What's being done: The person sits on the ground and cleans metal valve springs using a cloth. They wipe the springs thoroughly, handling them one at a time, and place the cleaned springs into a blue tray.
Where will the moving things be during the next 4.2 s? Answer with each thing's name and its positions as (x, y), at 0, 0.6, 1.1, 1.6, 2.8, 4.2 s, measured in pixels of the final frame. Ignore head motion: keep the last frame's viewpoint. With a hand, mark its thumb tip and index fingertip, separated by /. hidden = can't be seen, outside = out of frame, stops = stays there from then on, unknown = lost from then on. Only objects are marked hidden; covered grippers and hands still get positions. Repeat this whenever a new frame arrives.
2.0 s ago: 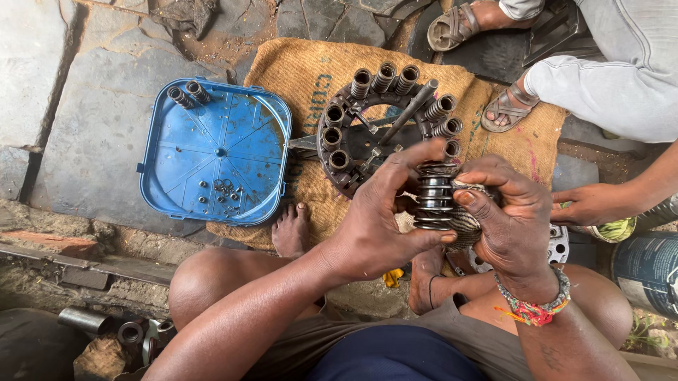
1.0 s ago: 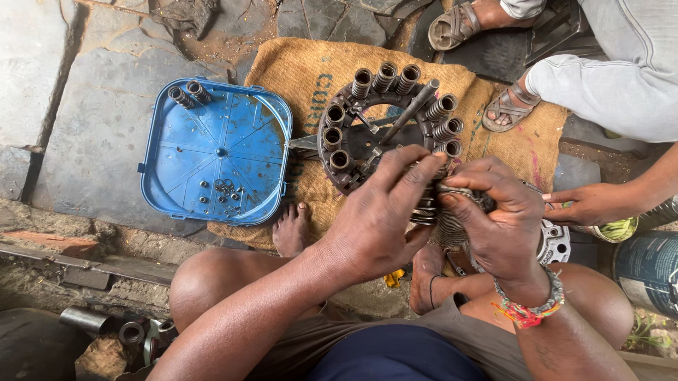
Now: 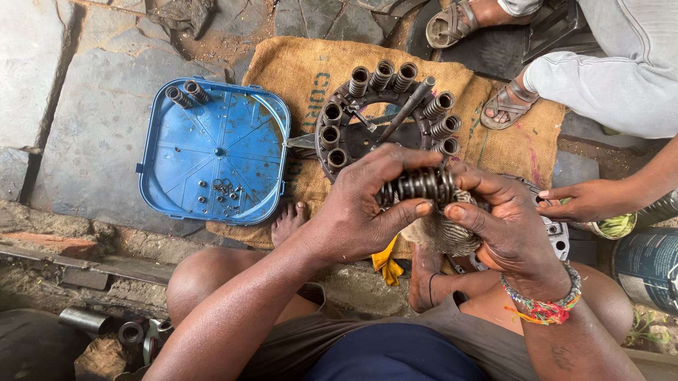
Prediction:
dark metal coil spring: (417, 187) (429, 178) (425, 177) (426, 172) (426, 178) (436, 188)
striped beige cleaning cloth: (449, 225) (445, 223) (442, 221) (438, 218) stops
left hand: (428, 211)/(436, 159) (438, 203)/(432, 159) (442, 195)/(424, 156) (424, 198)/(429, 153) (427, 182)/(417, 163) (425, 175)/(416, 188)
right hand: (454, 213)/(444, 195) (471, 190)/(451, 171) (472, 188)/(452, 169) (469, 185)/(449, 170) (465, 195)/(450, 175) (452, 187)/(455, 176)

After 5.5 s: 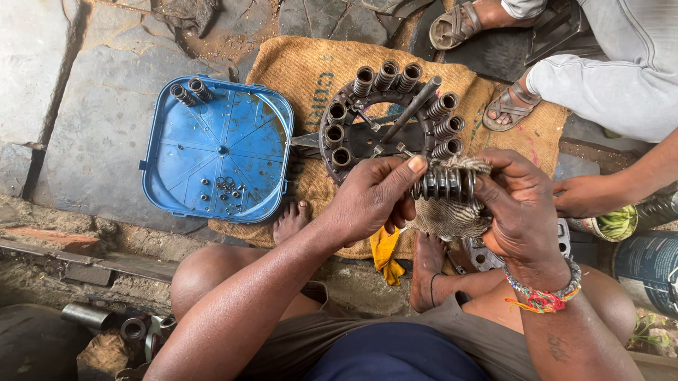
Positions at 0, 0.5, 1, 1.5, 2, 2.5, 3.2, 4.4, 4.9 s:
dark metal coil spring: (444, 182) (427, 166) (433, 177) (432, 196) (428, 202) (453, 167) (454, 177) (447, 183) (453, 168)
striped beige cleaning cloth: (450, 214) (447, 220) (447, 224) (449, 233) (449, 232) (453, 224) (450, 230) (442, 232) (437, 226)
left hand: (418, 162)/(412, 195) (395, 144)/(401, 169) (401, 150)/(424, 161) (413, 168)/(434, 181) (417, 168)/(442, 183) (443, 199)/(434, 154) (447, 208)/(442, 164) (444, 211)/(441, 172) (424, 175)/(426, 144)
right hand: (476, 180)/(478, 161) (466, 186)/(467, 167) (439, 201)/(456, 159) (420, 219)/(442, 177) (413, 223)/(435, 185) (471, 180)/(457, 148) (465, 180)/(446, 151) (452, 191)/(445, 156) (449, 195)/(467, 162)

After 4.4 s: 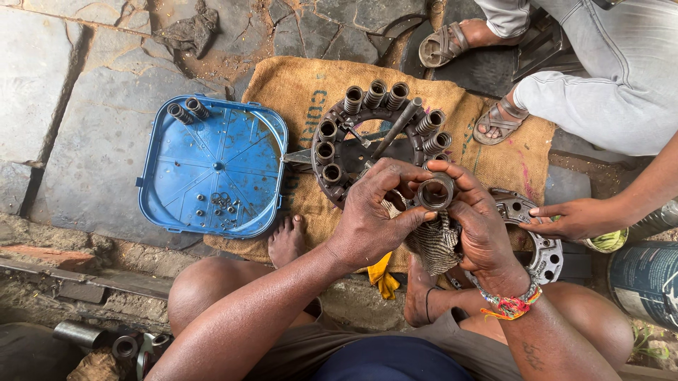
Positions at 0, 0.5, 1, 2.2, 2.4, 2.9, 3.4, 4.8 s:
dark metal coil spring: (435, 192) (441, 177) (430, 197) (521, 164) (510, 167) (439, 182) (410, 187) (412, 184)
striped beige cleaning cloth: (432, 239) (427, 233) (430, 244) (446, 266) (441, 334) (415, 236) (378, 234) (385, 234)
left hand: (432, 219)/(428, 181) (413, 184)/(415, 154) (409, 199)/(425, 187) (439, 301)/(442, 285) (424, 355)/(431, 327) (411, 247)/(404, 236) (402, 208)/(401, 180) (403, 210)/(397, 184)
right hand: (440, 199)/(433, 166) (438, 203)/(454, 171) (419, 216)/(438, 182) (529, 165)/(519, 142) (541, 160)/(505, 146) (460, 169)/(424, 171) (421, 167)/(398, 172) (412, 169)/(401, 163)

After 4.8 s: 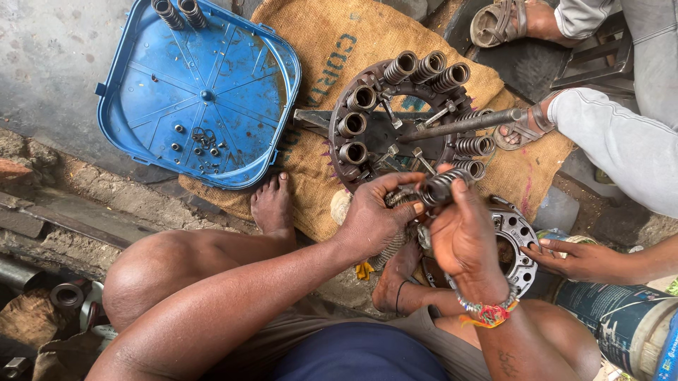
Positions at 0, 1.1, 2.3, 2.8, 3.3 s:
dark metal coil spring: (445, 186) (442, 196) (453, 176) (402, 179) (391, 181)
striped beige cleaning cloth: (394, 229) (394, 239) (386, 273) (331, 250) (336, 251)
left hand: (423, 209)/(422, 178) (427, 207)/(428, 187) (447, 300)/(446, 290) (403, 321)/(418, 312) (401, 323)/(412, 313)
right hand: (458, 173)/(443, 162) (426, 196)/(435, 166) (443, 183)/(461, 152) (396, 186)/(400, 160) (392, 191)/(392, 166)

